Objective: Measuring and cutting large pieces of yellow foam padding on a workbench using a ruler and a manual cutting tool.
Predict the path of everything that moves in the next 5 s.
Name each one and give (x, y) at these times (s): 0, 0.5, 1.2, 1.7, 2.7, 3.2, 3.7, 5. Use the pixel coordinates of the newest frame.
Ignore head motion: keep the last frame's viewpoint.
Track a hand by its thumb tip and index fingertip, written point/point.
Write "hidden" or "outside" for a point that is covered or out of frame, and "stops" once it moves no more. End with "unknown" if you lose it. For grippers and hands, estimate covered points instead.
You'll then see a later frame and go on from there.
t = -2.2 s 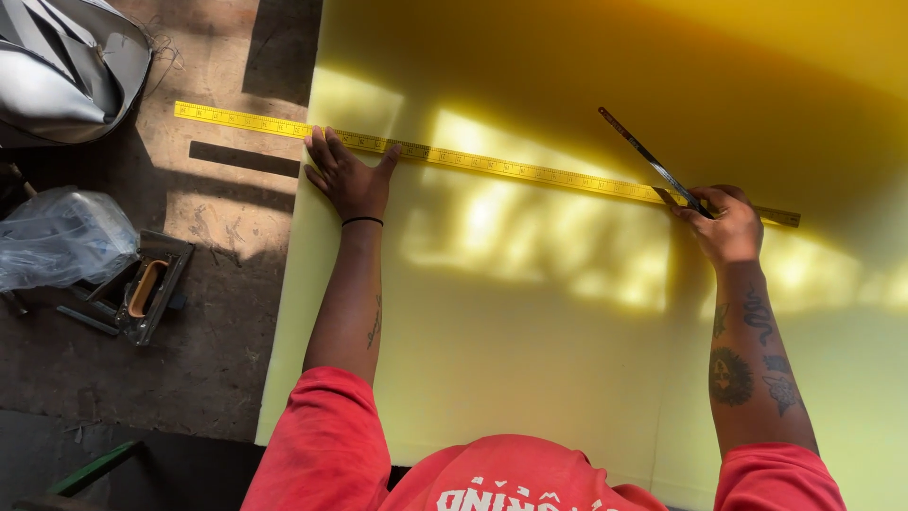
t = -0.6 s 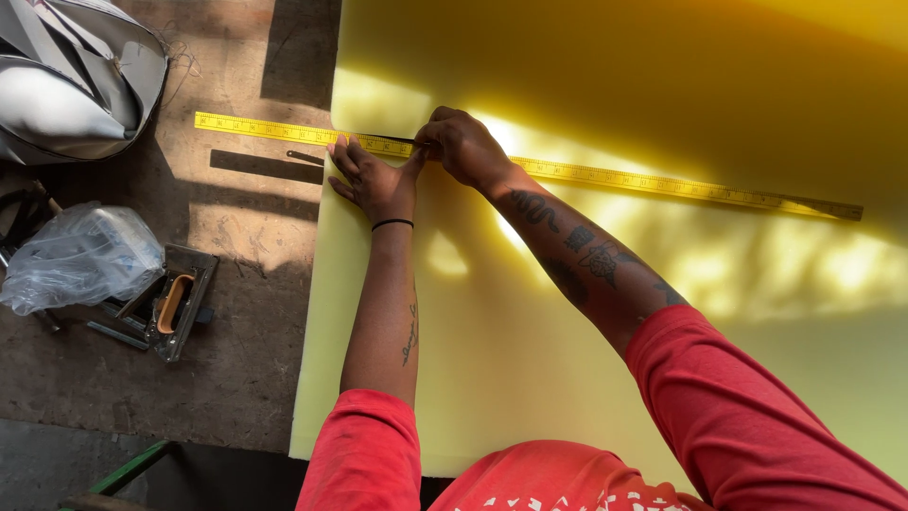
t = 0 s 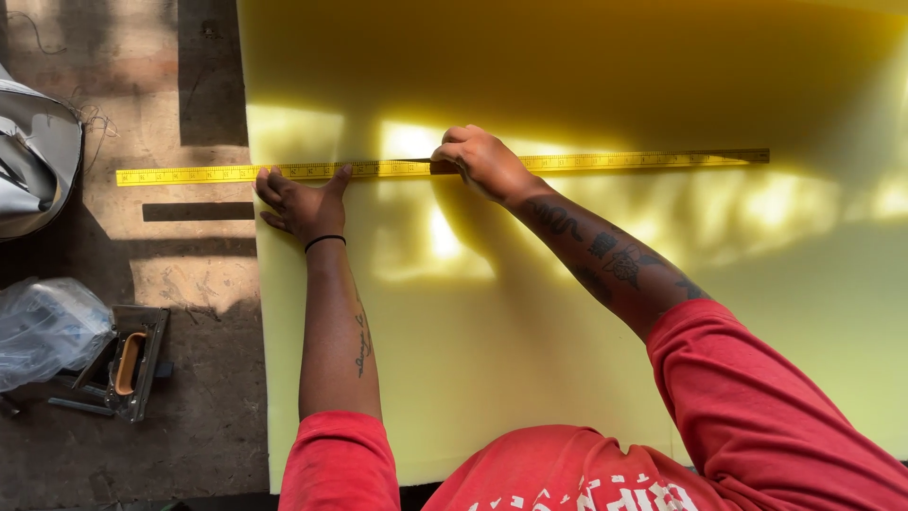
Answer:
long yellow ruler: (443, 168) (437, 168) (415, 170) (420, 167) (453, 223) (440, 213) (440, 213) (399, 273)
thin hacksaw blade: (421, 160) (544, 156) (689, 153) (752, 149) (784, 350) (679, 296) (658, 235) (737, 307)
left hand: (351, 168)/(283, 170) (349, 169)/(280, 172) (344, 166)/(278, 170) (344, 166)/(267, 173) (541, 241)/(506, 250) (582, 237)/(570, 214) (647, 196)/(631, 151) (487, 315)/(463, 289)
right hand: (450, 157)/(440, 166) (580, 151)/(568, 158) (724, 147)/(712, 148) (805, 147)/(776, 146) (759, 433)/(772, 409) (669, 366)/(679, 328) (651, 302)/(663, 268) (718, 351)/(736, 321)

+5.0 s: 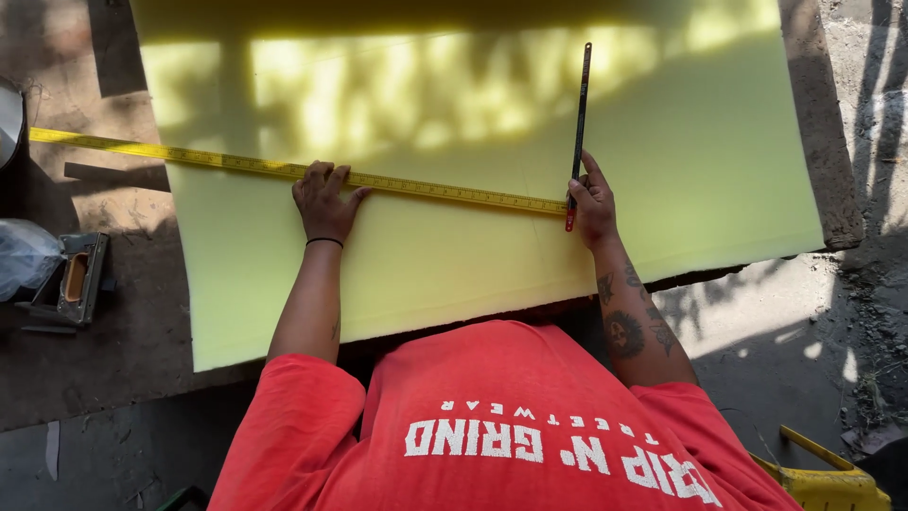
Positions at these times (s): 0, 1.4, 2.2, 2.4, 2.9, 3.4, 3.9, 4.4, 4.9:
long yellow ruler: (301, 173) (246, 128) (241, 128) (239, 127) (251, 123) (262, 115) (253, 109) (236, 111) (239, 105)
thin hacksaw blade: (579, 136) (572, 133) (549, 114) (525, 101) (511, 90) (509, 81) (507, 71) (507, 87) (510, 104)
left hand: (371, 187)/(347, 168) (311, 123)/(285, 112) (314, 126)/(286, 113) (315, 127)/(285, 113) (310, 124)/(283, 110) stops
right hand: (574, 182)/(584, 151) (565, 176)/(579, 145) (547, 172)/(554, 141) (527, 160)/(530, 128) (523, 150)/(519, 117) (523, 143)/(520, 109) (526, 133)/(520, 103) (522, 145)/(519, 115) (528, 161)/(524, 130)

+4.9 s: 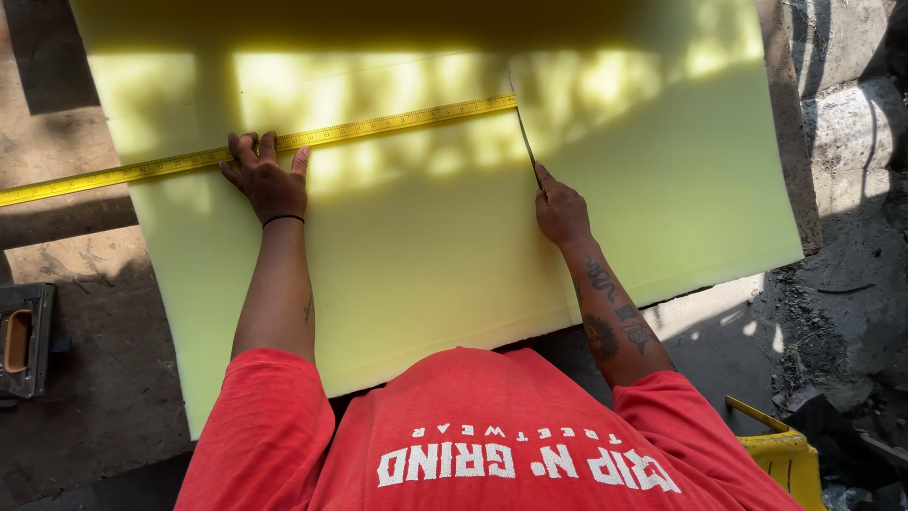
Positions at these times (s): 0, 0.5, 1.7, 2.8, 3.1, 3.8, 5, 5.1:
long yellow ruler: (248, 149) (252, 149) (194, 249) stops
thin hacksaw blade: (525, 135) (536, 185) (567, 136) (521, 90) (525, 104) (532, 133) (670, 275) (684, 288)
left hand: (306, 148)/(272, 136) (309, 148)/(274, 135) (495, 143)/(484, 113) (492, 92)/(480, 63) (495, 92)/(483, 61) (493, 92)/(481, 58) (298, 110)/(260, 91) (221, 125)/(171, 119)
right hand: (543, 193)/(538, 161) (548, 235)/(544, 205) (576, 201)/(575, 171) (538, 158)/(533, 127) (540, 161)/(537, 129) (546, 179)/(540, 150) unknown

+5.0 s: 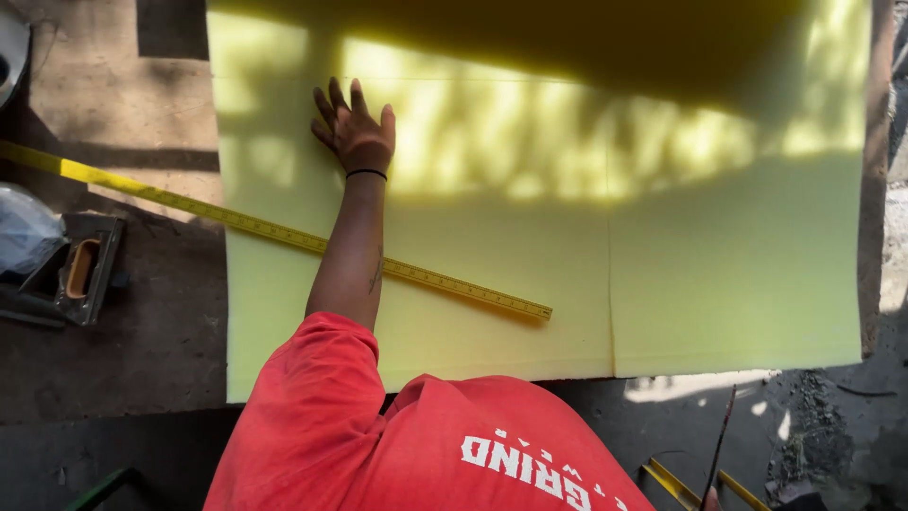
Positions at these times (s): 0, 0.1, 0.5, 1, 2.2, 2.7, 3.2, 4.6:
thin hacksaw blade: (715, 355) (725, 371) (372, 106) (201, 71) (457, 79) (623, 85) (569, 83) (715, 82)
left hand: (387, 112)/(356, 87) (311, 110)/(266, 96) (271, 125)/(220, 122) (277, 125)/(223, 116) (260, 122)/(215, 104) (255, 122)/(215, 101) (258, 120)/(218, 102) (632, 129)/(599, 63)

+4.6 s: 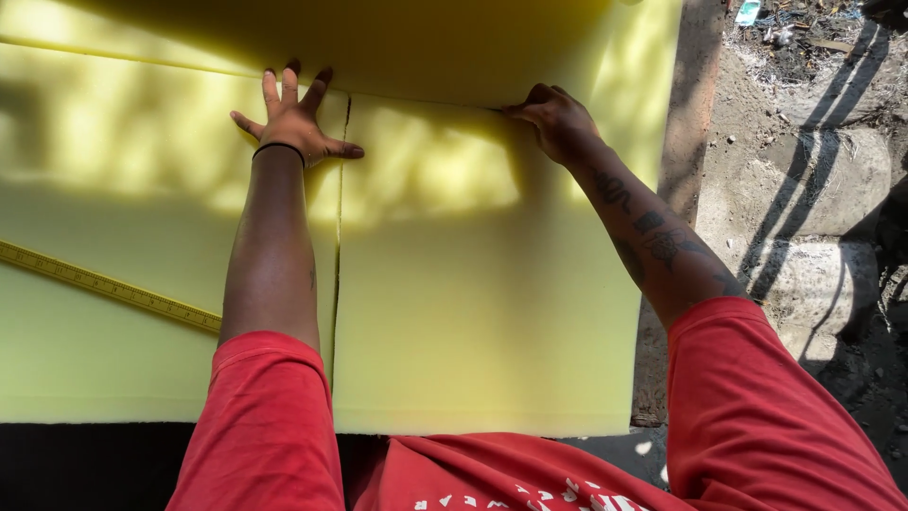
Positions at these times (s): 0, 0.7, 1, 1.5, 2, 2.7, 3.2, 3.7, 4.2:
thin hacksaw blade: (499, 109) (698, 135) (809, 154) (678, 244) (745, 288) hidden hidden hidden (472, 220)
square yellow foam piece: (490, 263) (490, 263) (490, 263) (490, 263) (492, 302) (640, 458) (727, 402) (562, 252) (556, 292)
rectangular yellow foam piece: (142, 234) (142, 234) (142, 234) (142, 234) (142, 234) (110, 229) (125, 225) (126, 248) (126, 248)
left hand: (361, 155)/(329, 71) (362, 156)/(328, 73) (362, 157)/(327, 71) (360, 142)/(324, 87) (344, 104)/(329, 78) (342, 114)/(336, 86) (359, 143)/(327, 106) (171, 355)/(156, 336) (128, 464)/(113, 454)
right hand: (536, 114)/(505, 106) (736, 134)/(717, 133) (823, 141)/(806, 143) (653, 287)/(663, 276) (641, 354)/(658, 363) outside outside (676, 299)/(697, 290) (439, 287)/(450, 298)

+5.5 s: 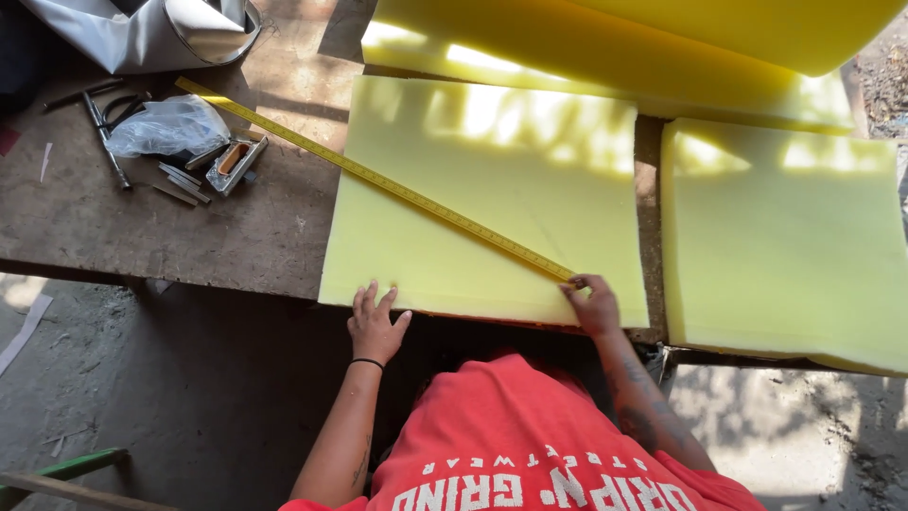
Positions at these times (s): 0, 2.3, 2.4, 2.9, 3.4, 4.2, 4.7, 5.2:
long yellow ruler: (376, 179) (376, 179) (376, 179) (376, 179) (375, 184) (590, 206) (370, 326) (339, 370)
thin hacksaw blade: (553, 248) hidden hidden hidden (571, 227) (543, 198) (526, 181) (509, 175)

